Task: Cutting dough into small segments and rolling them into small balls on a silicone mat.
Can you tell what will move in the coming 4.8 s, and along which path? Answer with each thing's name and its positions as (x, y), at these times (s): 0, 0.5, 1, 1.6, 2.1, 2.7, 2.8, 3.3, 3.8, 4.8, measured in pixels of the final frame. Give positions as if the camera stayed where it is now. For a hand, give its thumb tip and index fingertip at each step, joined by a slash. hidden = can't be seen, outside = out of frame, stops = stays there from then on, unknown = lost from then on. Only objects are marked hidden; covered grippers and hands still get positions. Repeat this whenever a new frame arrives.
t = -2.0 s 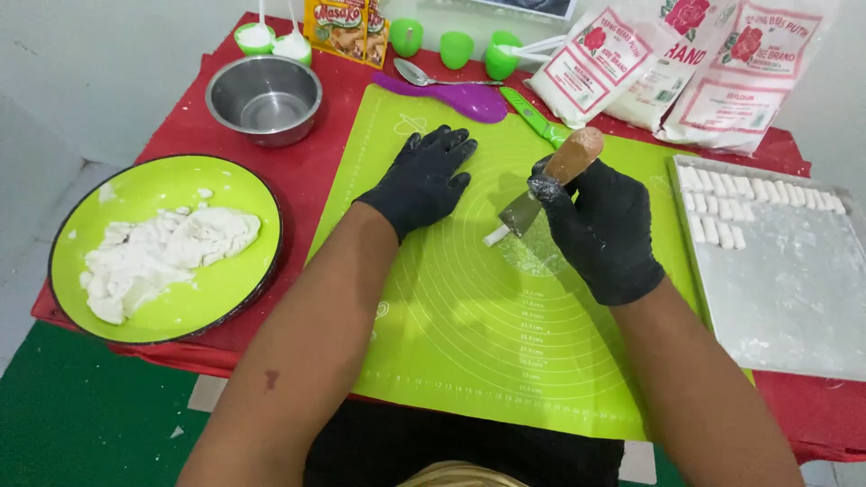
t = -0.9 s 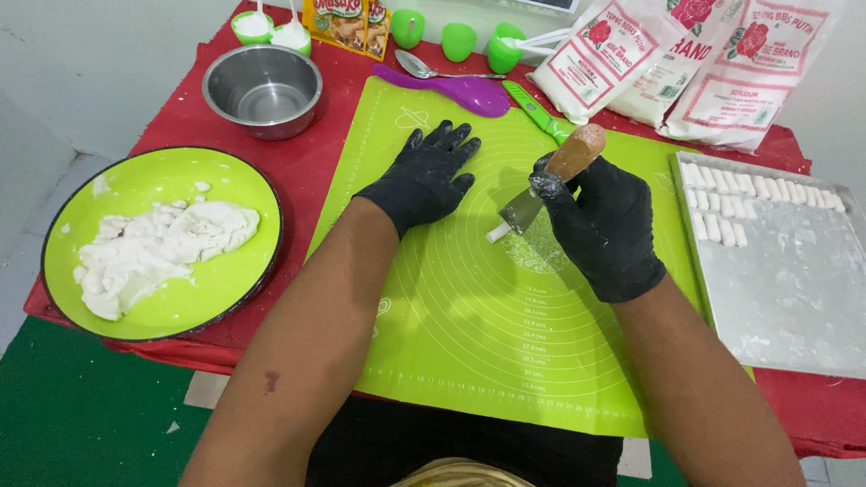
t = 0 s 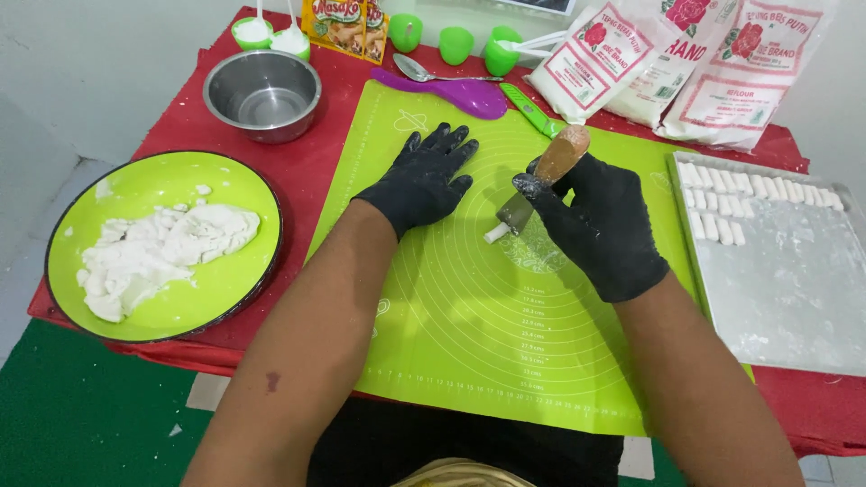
metal scraper with wooden handle: (544, 176) (539, 174) (539, 176) (542, 177) (545, 174) (547, 177) (552, 173) (602, 147) (574, 165) (569, 171)
left hand: (471, 175)/(478, 144) (472, 175)/(478, 143) (472, 175)/(478, 143) (472, 175)/(480, 144) (473, 176)/(479, 144) (473, 174)/(479, 142) (473, 175)/(480, 143) (469, 178)/(476, 141) (491, 208)/(482, 153) (490, 214)/(485, 156)
right hand: (527, 176)/(536, 177) (523, 179)/(531, 179) (525, 177)/(532, 174) (534, 175)/(538, 172) (538, 173)/(541, 170) (535, 176)/(540, 171) (542, 175)/(550, 166) (601, 139)/(597, 130) (567, 152)/(572, 149) (567, 155)/(567, 167)

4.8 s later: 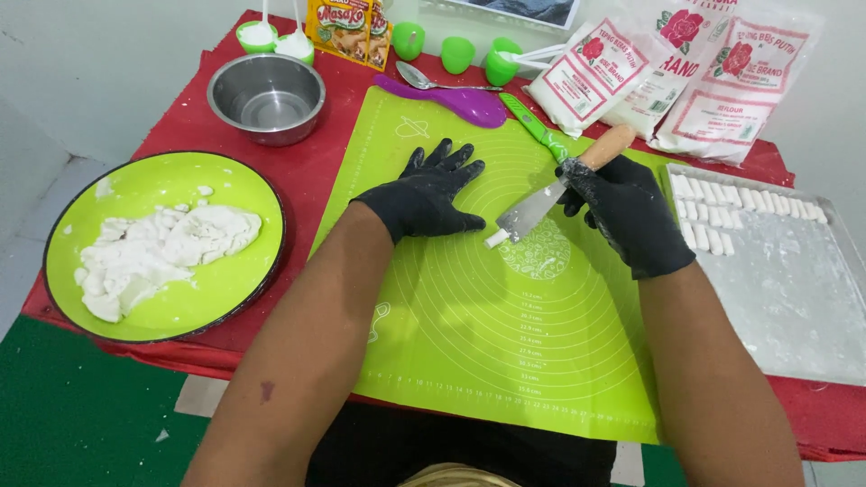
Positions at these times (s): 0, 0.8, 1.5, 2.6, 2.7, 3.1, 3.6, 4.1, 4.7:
metal scraper with wooden handle: (567, 180) (571, 175) (568, 175) (561, 181) (564, 180) (563, 181) (561, 183) stops
left hand: (489, 220)/(484, 163) (488, 222)/(484, 164) (486, 216)/(484, 164) (489, 252)/(488, 168) (488, 251)/(488, 166) (491, 251)/(492, 165) (491, 250)/(493, 163) (487, 251)/(494, 166) (488, 215)/(487, 163)
right hand: (566, 164)/(565, 176) (572, 158)/(573, 168) (569, 161)/(569, 172) (564, 165)/(559, 180) (568, 164)/(563, 177) (563, 164)/(563, 182) (558, 166)/(557, 187) (545, 173)/(551, 191) (548, 169)/(551, 188)

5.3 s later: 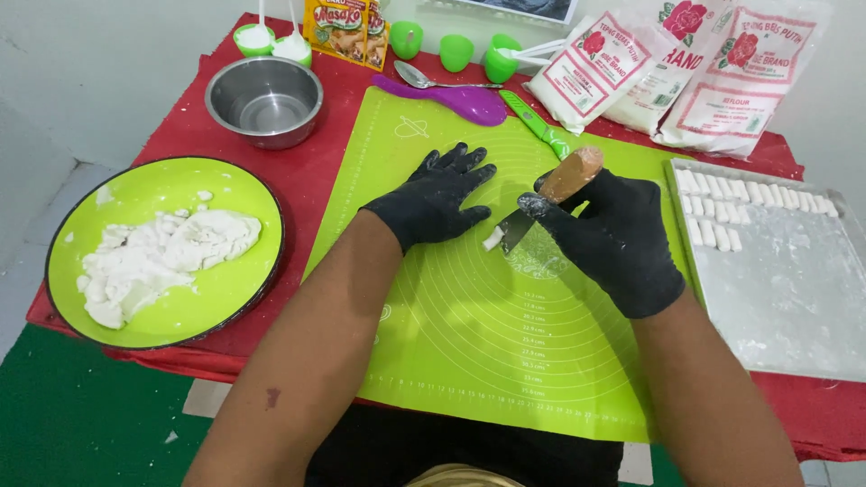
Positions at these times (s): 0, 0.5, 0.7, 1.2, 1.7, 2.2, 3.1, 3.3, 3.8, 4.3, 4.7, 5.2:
metal scraper with wooden handle: (549, 198) (520, 213) (512, 223) (510, 230) (508, 233) (514, 229) (555, 185) (561, 181) (545, 198) (539, 197) (540, 196) (547, 198)
right hand: (531, 197)/(545, 184) (520, 217)/(521, 207) (510, 228)/(514, 212) (511, 234)/(506, 215) (510, 236)/(503, 213) (515, 230)/(515, 210) (549, 188)/(555, 178) (555, 181)/(563, 168) (528, 197)/(549, 190) (514, 207)/(535, 198) (511, 205)/(535, 198) (520, 211)/(540, 192)

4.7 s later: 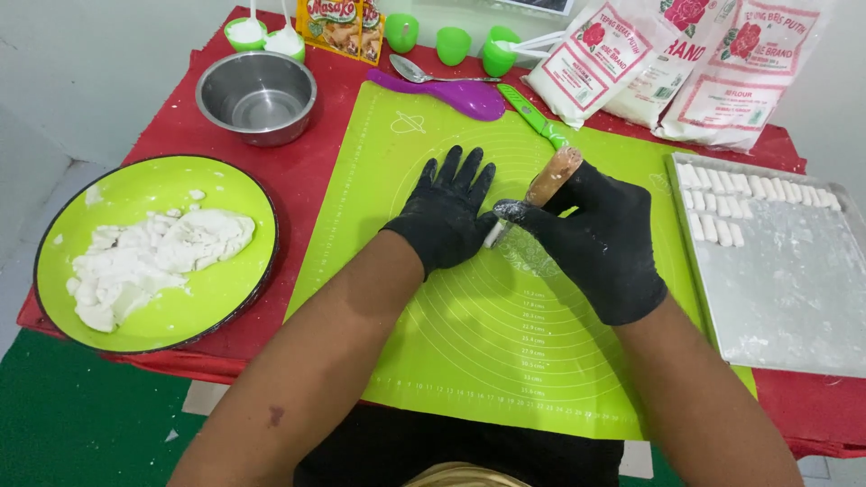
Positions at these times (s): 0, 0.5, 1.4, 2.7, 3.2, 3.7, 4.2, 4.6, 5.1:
metal scraper with wooden handle: (540, 192) (547, 194) (540, 196) (541, 195) (545, 193) (540, 195) (549, 187) (581, 168) (565, 171)
left hand: (496, 214)/(492, 169) (492, 210)/(492, 167) (503, 214)/(495, 167) (501, 212)/(497, 167) (498, 210)/(496, 166) (500, 209)/(498, 166) (495, 207)/(497, 165) (492, 203)/(494, 166) (485, 240)/(495, 179)
right hand: (510, 202)/(535, 194) (520, 207)/(539, 188) (514, 212)/(535, 190) (519, 207)/(537, 187) (516, 207)/(540, 180) (518, 207)/(537, 181) (520, 205)/(542, 178) (563, 169)/(584, 148) (555, 169)/(572, 152)

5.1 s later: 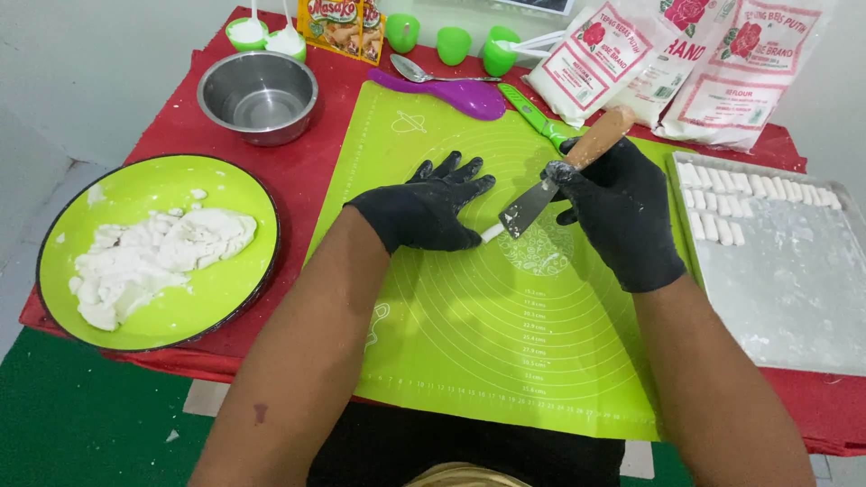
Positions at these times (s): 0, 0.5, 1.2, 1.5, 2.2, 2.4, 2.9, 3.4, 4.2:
left hand: (485, 240)/(495, 179) (489, 255)/(491, 175) (488, 253)/(492, 172) (486, 254)/(490, 171) (486, 254)/(490, 170) (488, 255)/(489, 170) (488, 252)/(490, 168) (488, 254)/(491, 168) (488, 246)/(492, 162)
right hand: (555, 168)/(572, 151) (558, 164)/(575, 150) (554, 166)/(563, 156) (557, 164)/(572, 149) (548, 163)/(560, 154) (547, 166)/(557, 161) (555, 160)/(567, 150) (549, 163)/(558, 158) (550, 163)/(560, 161)

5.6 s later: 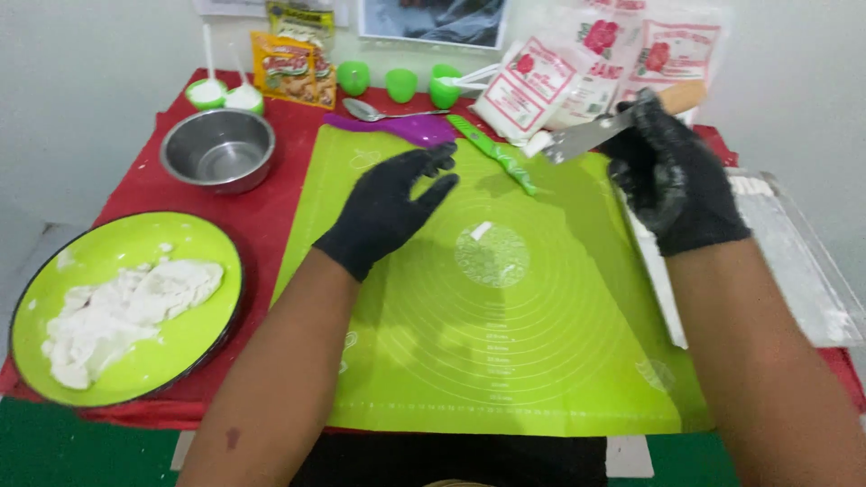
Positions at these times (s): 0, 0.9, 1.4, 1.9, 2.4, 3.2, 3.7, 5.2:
metal scraper with wooden handle: (625, 122) (795, 279) (760, 279) (777, 254) (755, 254) (730, 248) (728, 247) (744, 269)
small white dough segment: (537, 143) (729, 209) (743, 202) (760, 188) (745, 197) (715, 192) hidden (705, 203)
left hand: (453, 179)/(453, 148) (742, 293)/(740, 281) (763, 246)/(754, 268) (786, 220)/(777, 248) (709, 214)/(704, 214) (587, 159)/(606, 157) (582, 158)/(602, 156) (579, 164)/(599, 161)
right hand: (644, 101)/(631, 109) (799, 279)/(808, 273) (746, 352)/(797, 295) (760, 264)/(792, 206) (739, 247)/(750, 204) (717, 236)/(717, 202) (719, 232)/(714, 199) (725, 248)/(709, 219)

